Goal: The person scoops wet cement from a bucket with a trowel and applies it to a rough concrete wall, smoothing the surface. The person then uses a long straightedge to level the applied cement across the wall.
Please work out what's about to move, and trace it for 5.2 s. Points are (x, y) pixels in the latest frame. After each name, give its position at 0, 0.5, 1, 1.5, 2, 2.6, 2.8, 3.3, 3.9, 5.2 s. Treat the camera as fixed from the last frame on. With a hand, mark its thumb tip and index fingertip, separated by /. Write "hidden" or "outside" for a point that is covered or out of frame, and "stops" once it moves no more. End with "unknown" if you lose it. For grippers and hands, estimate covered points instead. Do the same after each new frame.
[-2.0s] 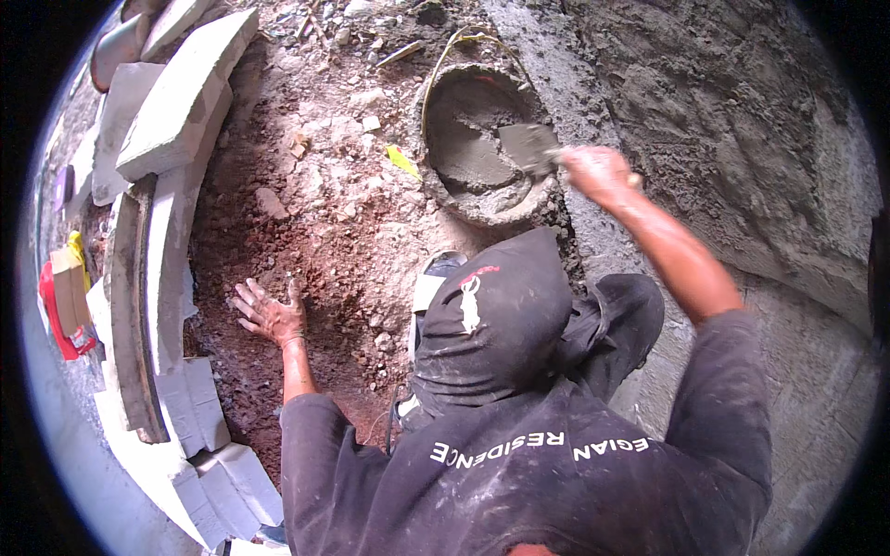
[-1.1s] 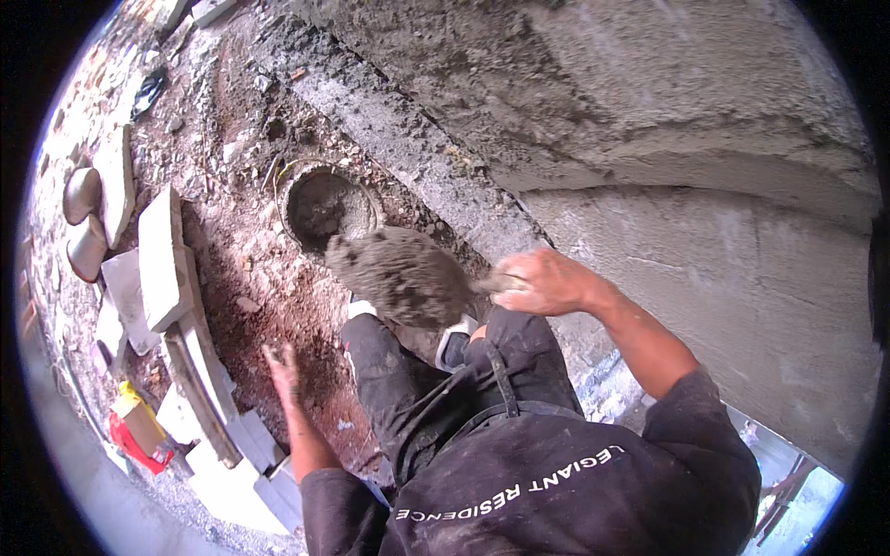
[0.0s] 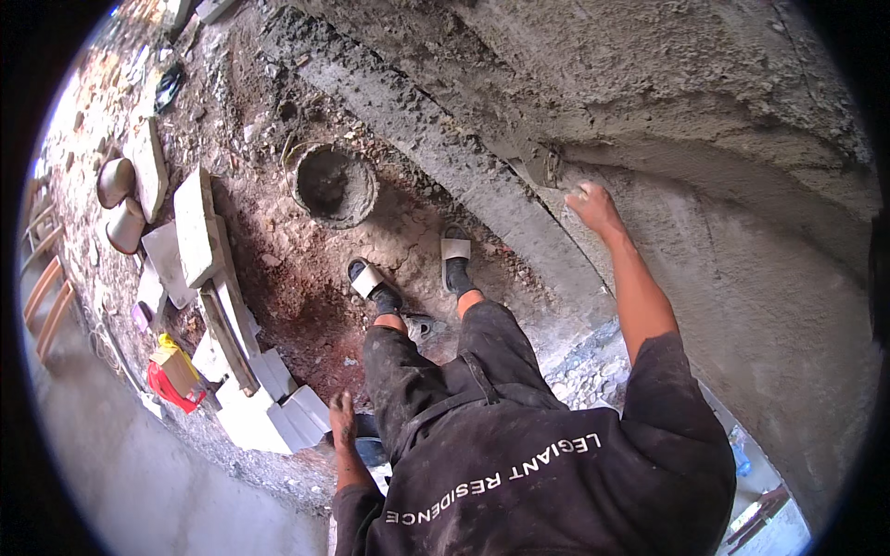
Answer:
wooden-handled trowel: (551, 178) (645, 219) (554, 159) (375, 169) (348, 205) (346, 222) (352, 260) (555, 194) (346, 191) (691, 257)
left hand: (347, 393)/(341, 393) (349, 342)/(347, 341) (337, 368)/(331, 368) (381, 356)/(355, 352) (377, 363)/(352, 358) (380, 345)/(352, 341) (379, 341)/(353, 338) (378, 331)/(355, 330) (378, 358)/(355, 355) (339, 327)/(326, 331)
right hand: (572, 200)/(579, 190) (654, 262)/(663, 249) (552, 163)/(554, 168) (402, 170)/(405, 163) (359, 218)/(367, 211) (374, 236)/(379, 227) (406, 270)/(404, 251) (599, 245)/(614, 231) (354, 201)/(359, 197) (710, 301)/(708, 285)

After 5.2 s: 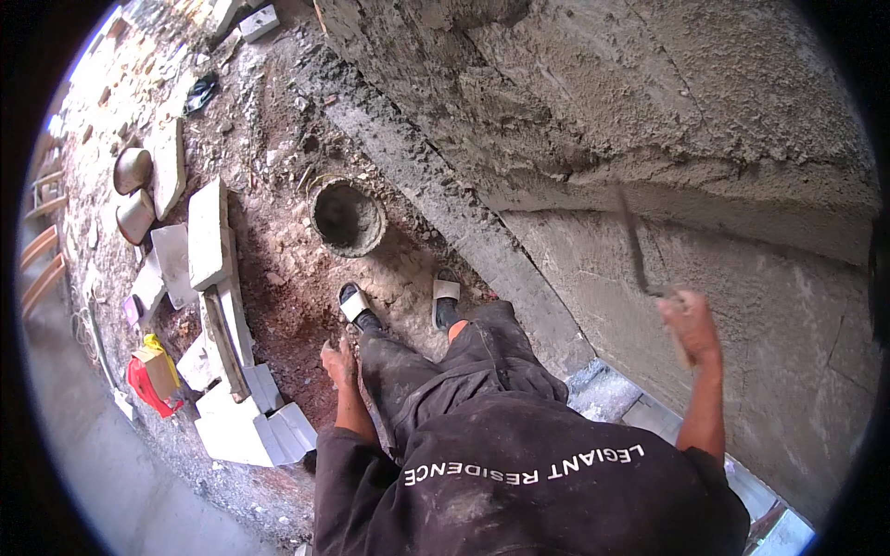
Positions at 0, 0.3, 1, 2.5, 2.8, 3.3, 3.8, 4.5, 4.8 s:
wooden-handled trowel: (641, 271) (487, 243) (362, 239) (473, 195) (462, 149) (523, 195) (604, 250) (682, 251) (525, 275)
left hand: (344, 338)/(330, 343) (368, 336)/(351, 337) (371, 363)/(355, 359) (383, 365)/(367, 368) (376, 368)/(362, 369) (384, 364)/(373, 366) (374, 341)/(362, 344) (340, 338)/(330, 342) (330, 304)/(318, 309)
right hand: (657, 300)/(657, 292) (522, 274)/(528, 259) (376, 250)/(379, 245) (489, 226)/(496, 224) (475, 181)/(481, 182) (534, 228)/(541, 223) (612, 289)/(621, 285) (680, 291)/(678, 292) (525, 283)/(532, 282)

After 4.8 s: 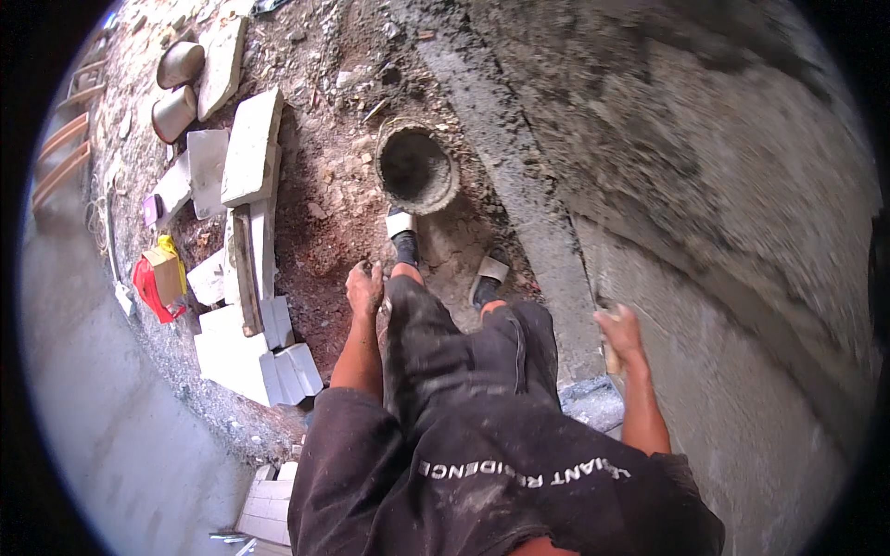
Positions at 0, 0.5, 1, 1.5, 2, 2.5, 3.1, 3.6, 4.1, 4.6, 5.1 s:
cement-crusted bucket: (416, 167) (417, 165) (434, 221) (479, 325) (492, 316) (491, 308) (488, 324) (458, 286) (468, 302) (498, 327) (478, 295)
wooden-handled trowel: (601, 303) (474, 181) (528, 193) (492, 268) (533, 298) (558, 297) (510, 338) (542, 368) (753, 399) (537, 314) (501, 341)
left hand: (378, 263)/(362, 262) (388, 168)/(377, 179) (421, 242)/(418, 243) (445, 360)/(446, 355) (460, 355)/(460, 356) (453, 348)/(451, 351) (451, 359)/(451, 362) (436, 328)/(432, 332) (432, 338)/(429, 342) (459, 369)/(457, 367) (434, 347)/(432, 342)
right hand: (599, 312)/(604, 312) (471, 168)/(474, 173) (528, 222)/(533, 223) (522, 291)/(523, 284) (548, 317)/(551, 310) (602, 329)/(609, 310) (549, 358)/(554, 343) (605, 402)/(615, 372) (752, 431)/(760, 415) (554, 323)/(559, 316) (543, 369)/(548, 348)

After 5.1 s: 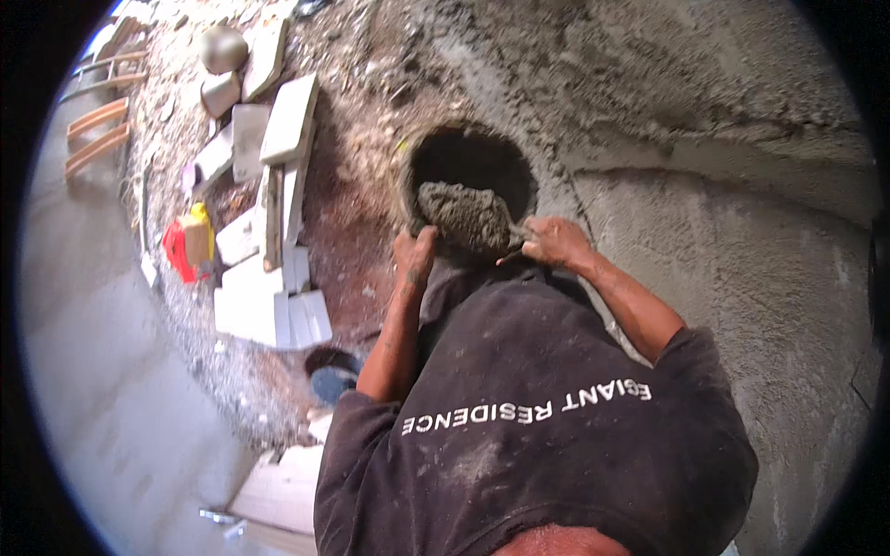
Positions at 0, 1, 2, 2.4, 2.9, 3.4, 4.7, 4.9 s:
cement-crusted bucket: (466, 183) (468, 177) (475, 188) (447, 159) (471, 183) (493, 197) (447, 168) (466, 182)
wooden-handled trowel: (487, 225) (557, 150) (498, 201) (505, 190) (694, 202) (527, 219) (651, 149) (523, 165)
left hand: (429, 233)/(428, 233) (433, 212)/(431, 216) (436, 225)/(436, 226) (423, 207)/(421, 218) (438, 207)/(432, 218) (448, 227)/(447, 224) (414, 202)/(415, 214) (431, 218)/(428, 219)
right hand: (527, 252)/(532, 237) (602, 180)/(609, 169) (529, 241)/(536, 229) (596, 224)/(597, 201) (716, 264)/(725, 253) (536, 234)/(536, 232) (688, 214)/(697, 206) (565, 195)/(570, 186)

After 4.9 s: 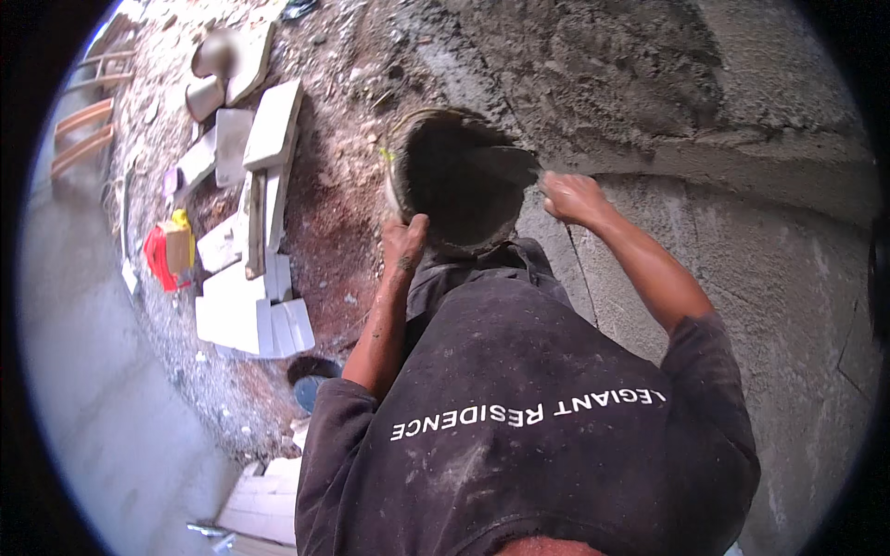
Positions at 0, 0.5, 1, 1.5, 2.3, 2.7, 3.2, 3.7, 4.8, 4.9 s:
cement-crusted bucket: (456, 182) (471, 192) (472, 190) (461, 188) (450, 178) (471, 180) (502, 194) (457, 175) (387, 159) (404, 145)
wooden-handled trowel: (512, 167) (530, 171) (532, 172) (473, 223) (617, 178) (757, 267) (529, 200) (460, 219) (592, 174) (502, 188)
left hand: (421, 218)/(418, 218) (437, 230)/(433, 232) (438, 233)/(434, 235) (425, 234)/(426, 237) (412, 209)/(410, 217) (436, 201)/(431, 202) (482, 166)/(463, 174) (409, 147)/(399, 165) (347, 147)/(345, 154) (354, 144)/(355, 150)
right hand: (552, 197)/(558, 188) (542, 195)/(544, 190) (561, 198)/(560, 192) (484, 242)/(488, 230) (680, 245)/(669, 222) (769, 321)/(772, 313) (548, 214)/(546, 209) (502, 254)/(510, 242) (601, 241)/(621, 232) (523, 233)/(537, 229)

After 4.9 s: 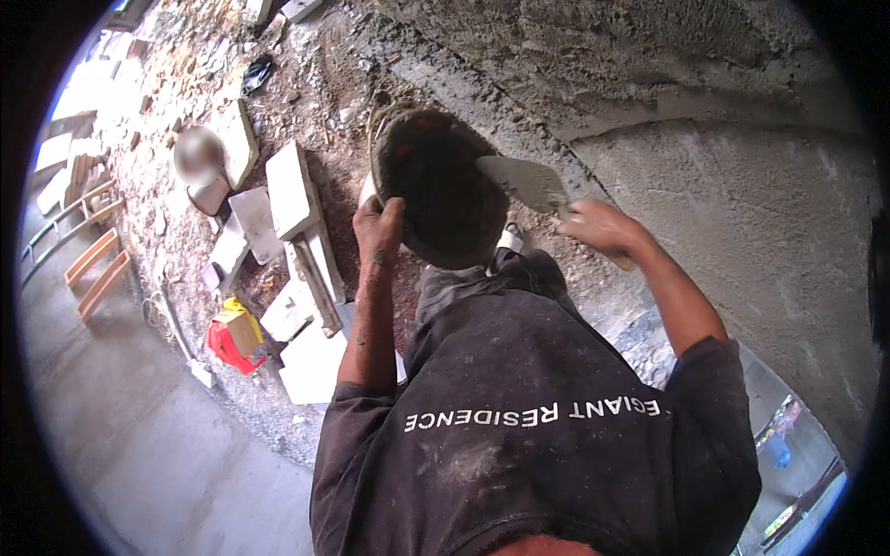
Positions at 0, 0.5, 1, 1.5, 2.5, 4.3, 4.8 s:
cement-crusted bucket: (438, 186) (454, 163) (448, 175) (479, 156) (396, 213) (407, 136) (397, 194)
wooden-handled trowel: (537, 189) (480, 204) hidden hidden outside hidden (473, 169)
left hand: (395, 204)/(396, 207) (405, 156)/(403, 157) (402, 174)/(393, 176) (443, 143)/(437, 144) (366, 227)/(363, 222) (324, 143)/(338, 167) (338, 206)/(351, 204)
right hand: (571, 224)/(579, 212) (507, 210)/(504, 205) (500, 238)/(505, 231) (506, 214)/(507, 208) (606, 23)/(587, 29) (430, 226)/(431, 211) (550, 211)/(555, 176)

